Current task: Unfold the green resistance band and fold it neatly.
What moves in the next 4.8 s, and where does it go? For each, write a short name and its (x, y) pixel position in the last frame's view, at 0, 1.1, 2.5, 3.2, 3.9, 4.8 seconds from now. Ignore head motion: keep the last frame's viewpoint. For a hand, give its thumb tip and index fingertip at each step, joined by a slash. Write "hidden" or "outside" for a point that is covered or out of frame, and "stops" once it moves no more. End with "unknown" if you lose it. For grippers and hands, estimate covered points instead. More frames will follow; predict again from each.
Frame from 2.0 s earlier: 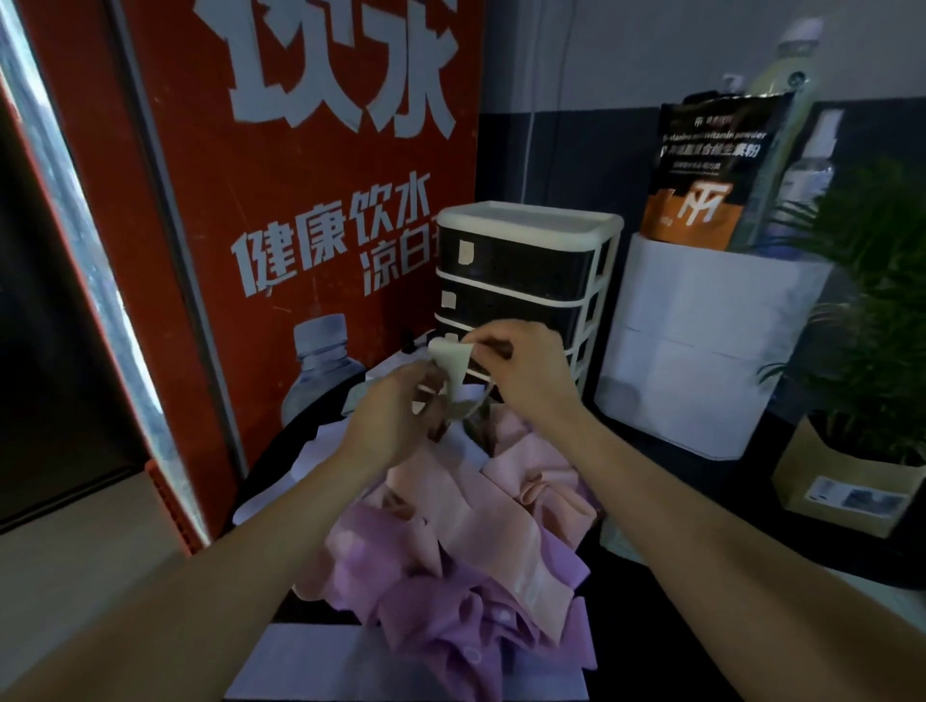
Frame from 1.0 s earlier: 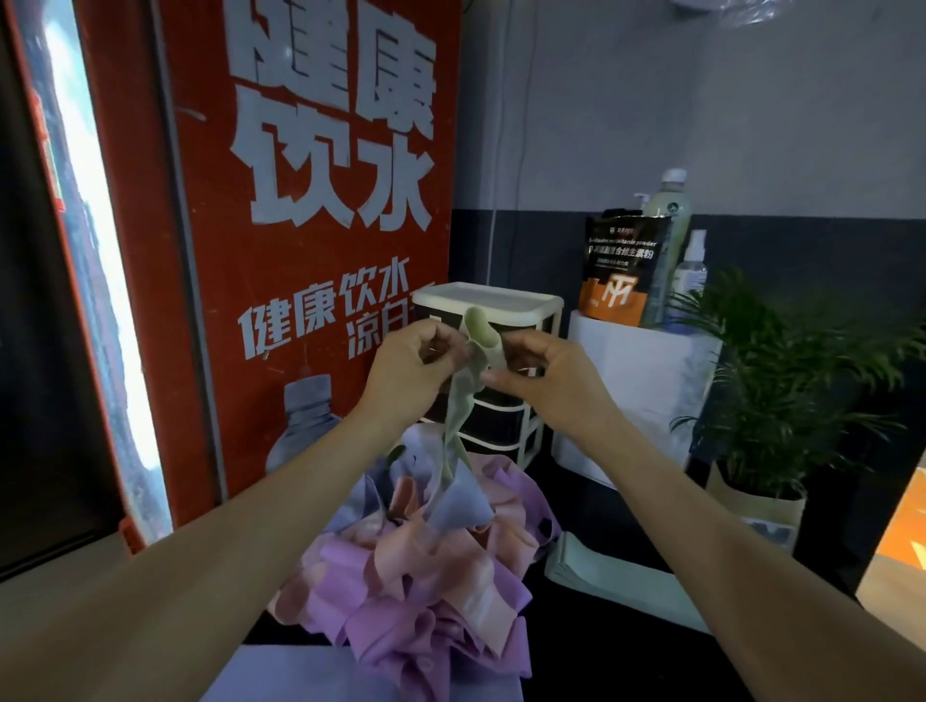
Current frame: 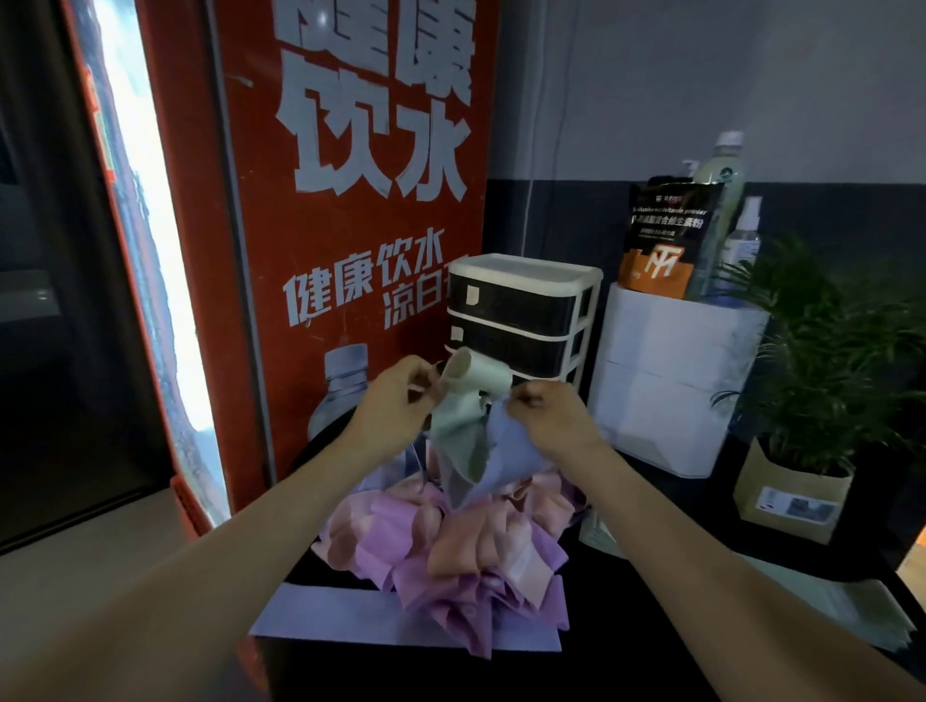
green resistance band: (463, 412) (489, 435) (454, 498) (481, 421) (538, 367) (555, 479)
blue resistance band: (506, 449) (454, 444) (412, 477) (387, 430) (484, 504) (484, 504)
left hand: (447, 383)/(443, 387) (456, 415)/(461, 407) (404, 452)/(414, 450) (366, 413)/(372, 414) (510, 469)/(500, 443) (475, 364)/(474, 378)
right hand: (509, 402)/(499, 401) (496, 423)/(487, 418) (443, 490)/(435, 483) (540, 381)/(531, 383) (609, 307)/(598, 311) (670, 365)/(685, 401)

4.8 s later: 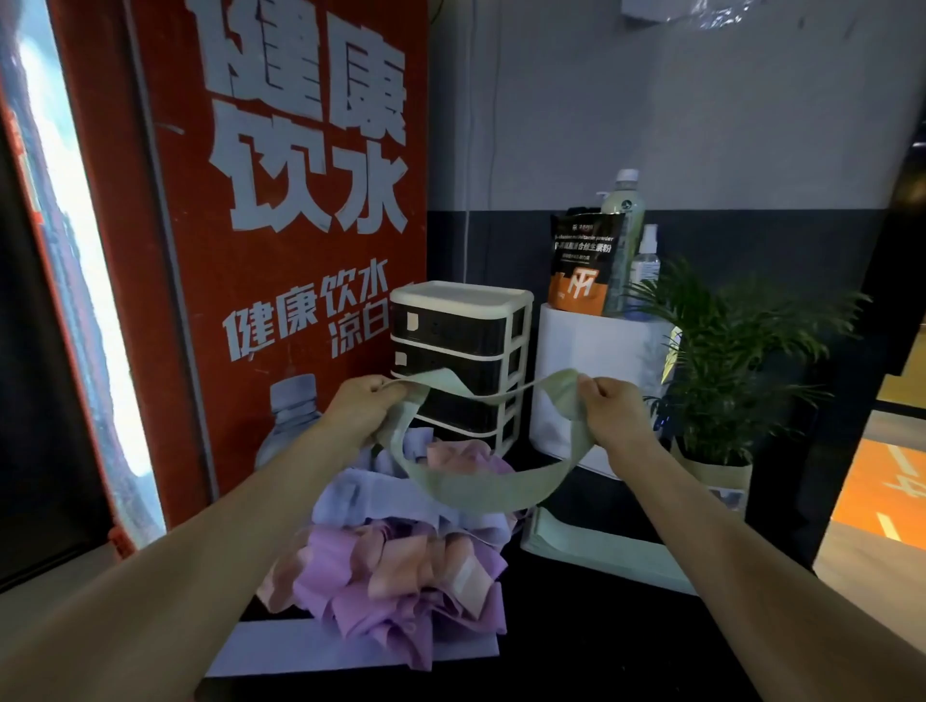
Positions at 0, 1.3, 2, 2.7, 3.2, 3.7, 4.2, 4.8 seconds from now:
green resistance band: (485, 489) (512, 508) (618, 572) (608, 570) (610, 536) (607, 427) (629, 501) (657, 559)
left hand: (407, 386)/(406, 400) (406, 464)/(402, 443) (520, 541)/(531, 522) (599, 457)/(599, 458) (624, 410)/(613, 406) (589, 331)/(584, 321) (519, 449)/(519, 450) (539, 517)/(540, 512)
right hand: (583, 376)/(594, 408) (624, 521)/(634, 512) (673, 475)/(674, 464) (636, 439)/(637, 431) (631, 384)/(637, 370) (619, 512)/(619, 494) (758, 546)/(746, 542) (778, 559)/(779, 547)

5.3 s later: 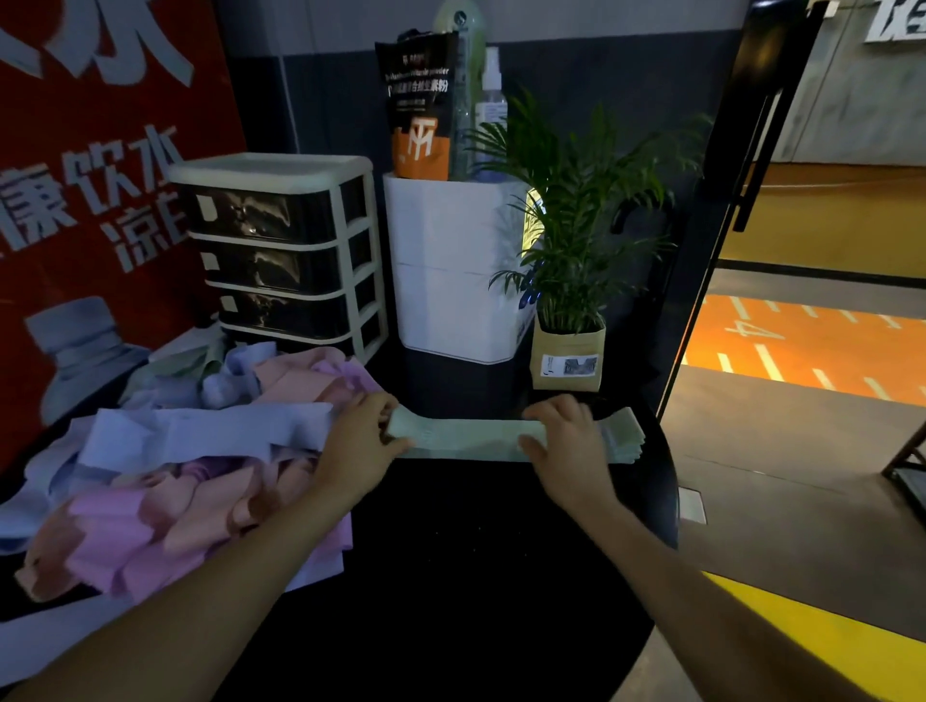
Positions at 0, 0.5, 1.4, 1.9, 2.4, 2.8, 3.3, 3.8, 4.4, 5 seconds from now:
green resistance band: (503, 439) (490, 438) (493, 454) (471, 452) stops
green resistance band: (174, 373) (174, 373) (174, 373) (174, 373) (202, 359) (200, 338) (118, 273) (165, 301) (241, 305) (286, 441)
left hand: (410, 441)/(396, 413) (398, 450)/(395, 419) (355, 425)/(364, 409) (164, 382)/(168, 366) (207, 345)/(202, 347) (181, 333)/(191, 326) (85, 183)/(91, 172) (53, 177)/(62, 166) (160, 259)/(185, 301) (288, 357)/(275, 330)
right hand: (526, 441)/(527, 416) (510, 452)/(505, 444) (427, 429)/(422, 408) (248, 371)/(246, 359) (236, 344)/(232, 327) (235, 343)/(232, 328) (146, 273)/(161, 240) (193, 294)/(239, 314) (302, 267)/(324, 300) (336, 304)/(343, 308)

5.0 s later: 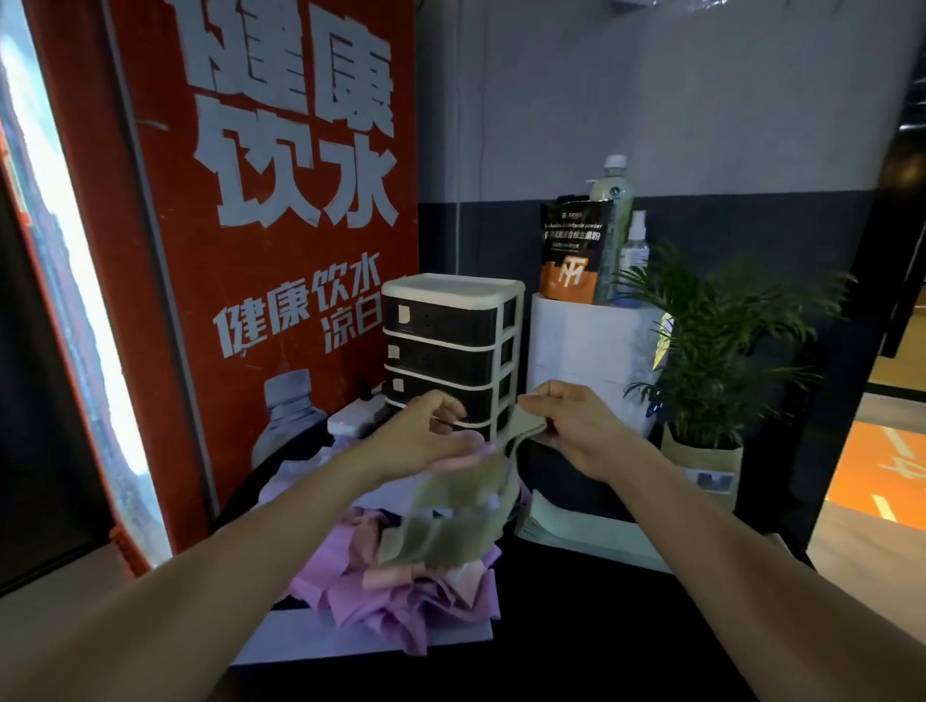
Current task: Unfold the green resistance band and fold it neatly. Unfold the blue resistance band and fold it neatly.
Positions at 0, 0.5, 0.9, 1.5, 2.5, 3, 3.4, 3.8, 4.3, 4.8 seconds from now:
green resistance band: (470, 507) (476, 488) (484, 435) (566, 454) (652, 542) (644, 541) (644, 543) (641, 541) (657, 548) (649, 544)
heap of pink, purple and blue bands: (391, 550) (391, 550) (391, 550) (391, 550) (391, 550) (391, 550) (391, 550) (391, 550) (391, 550) (380, 529)
left hand: (482, 439)/(466, 415) (485, 403)/(484, 394) (481, 446)/(486, 424) (467, 471)/(457, 472) (543, 504)/(540, 491) (541, 522)/(541, 500) (533, 527)/(532, 508) (532, 523)/(530, 503) (538, 502)/(537, 489) (348, 519)/(336, 479)
right hand: (517, 401)/(528, 406) (501, 369)/(506, 361) (532, 328)/(528, 330) (684, 414)/(683, 415) (779, 539)/(780, 533) (698, 547)/(707, 522) (664, 564)/(664, 550) (665, 565)/(661, 553) (619, 550)/(616, 522) (423, 540)/(457, 477)

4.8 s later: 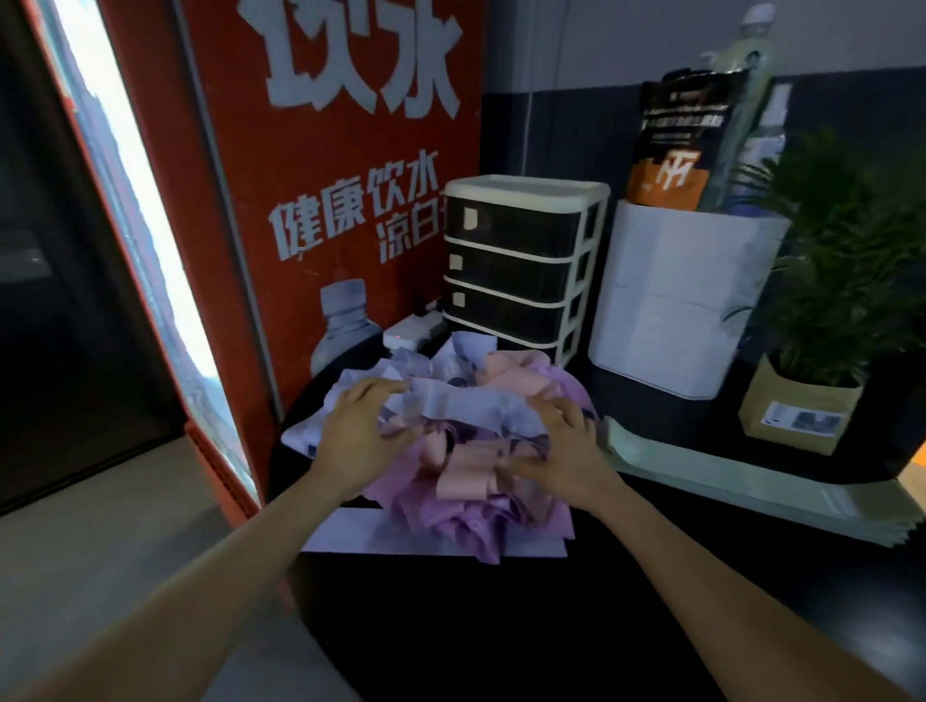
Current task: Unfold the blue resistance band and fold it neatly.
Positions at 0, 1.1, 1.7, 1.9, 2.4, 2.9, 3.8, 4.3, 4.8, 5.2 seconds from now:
blue resistance band: (412, 536) (412, 536) (412, 536) (412, 536) (412, 536) (412, 536) (412, 536) (372, 546) (437, 518) (504, 495)
heap of pink, purple and blue bands: (449, 441) (421, 410) (447, 432) (444, 409) (459, 409) (462, 419) (465, 434) stops
left hand: (417, 428)/(404, 389) (352, 399)/(334, 394) (367, 417)/(360, 418) (375, 341)/(358, 332) (488, 446)/(493, 385) (457, 465)/(476, 428) (481, 548)/(485, 516) (485, 522)/(484, 511) (469, 398)/(472, 412) (544, 414)/(524, 426)
right hand: (496, 455)/(529, 396) (456, 327)/(455, 306) (485, 420)/(489, 399) (482, 397)/(484, 371) (535, 406)/(546, 392) (530, 457)/(509, 417) (534, 542)/(568, 543) (535, 540)/(539, 549) (525, 437)/(527, 413) (593, 376)/(603, 398)

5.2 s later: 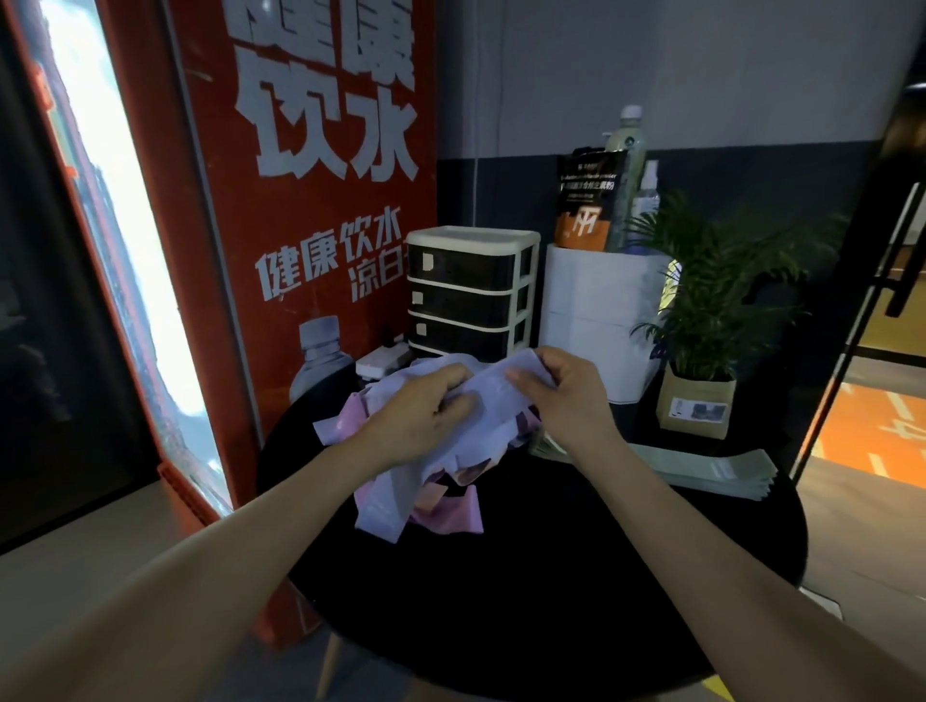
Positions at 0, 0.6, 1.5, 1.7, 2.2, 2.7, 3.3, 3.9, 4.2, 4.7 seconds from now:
blue resistance band: (441, 441) (566, 453) (652, 503) (652, 505) (615, 482) stops
blue resistance band: hidden hidden hidden hidden hidden (466, 409) (456, 353) (463, 281) (458, 265) (487, 282)
left hand: (478, 399)/(463, 409) (458, 436)/(458, 432) (540, 481)/(537, 463) (542, 487)/(539, 473) (537, 453)/(538, 445) (453, 457)/(462, 428) (448, 324)/(435, 343) (445, 201)/(451, 184) (451, 170)/(464, 157) (502, 276)/(487, 258)
right hand: (510, 369)/(515, 382) (678, 432)/(681, 441) (766, 520)/(766, 525) (766, 526)/(765, 521) (643, 460)/(643, 440) (489, 439)/(484, 411) (480, 310)/(479, 310) (475, 234)/(484, 235) (474, 183)/(482, 179) (511, 195)/(518, 195)

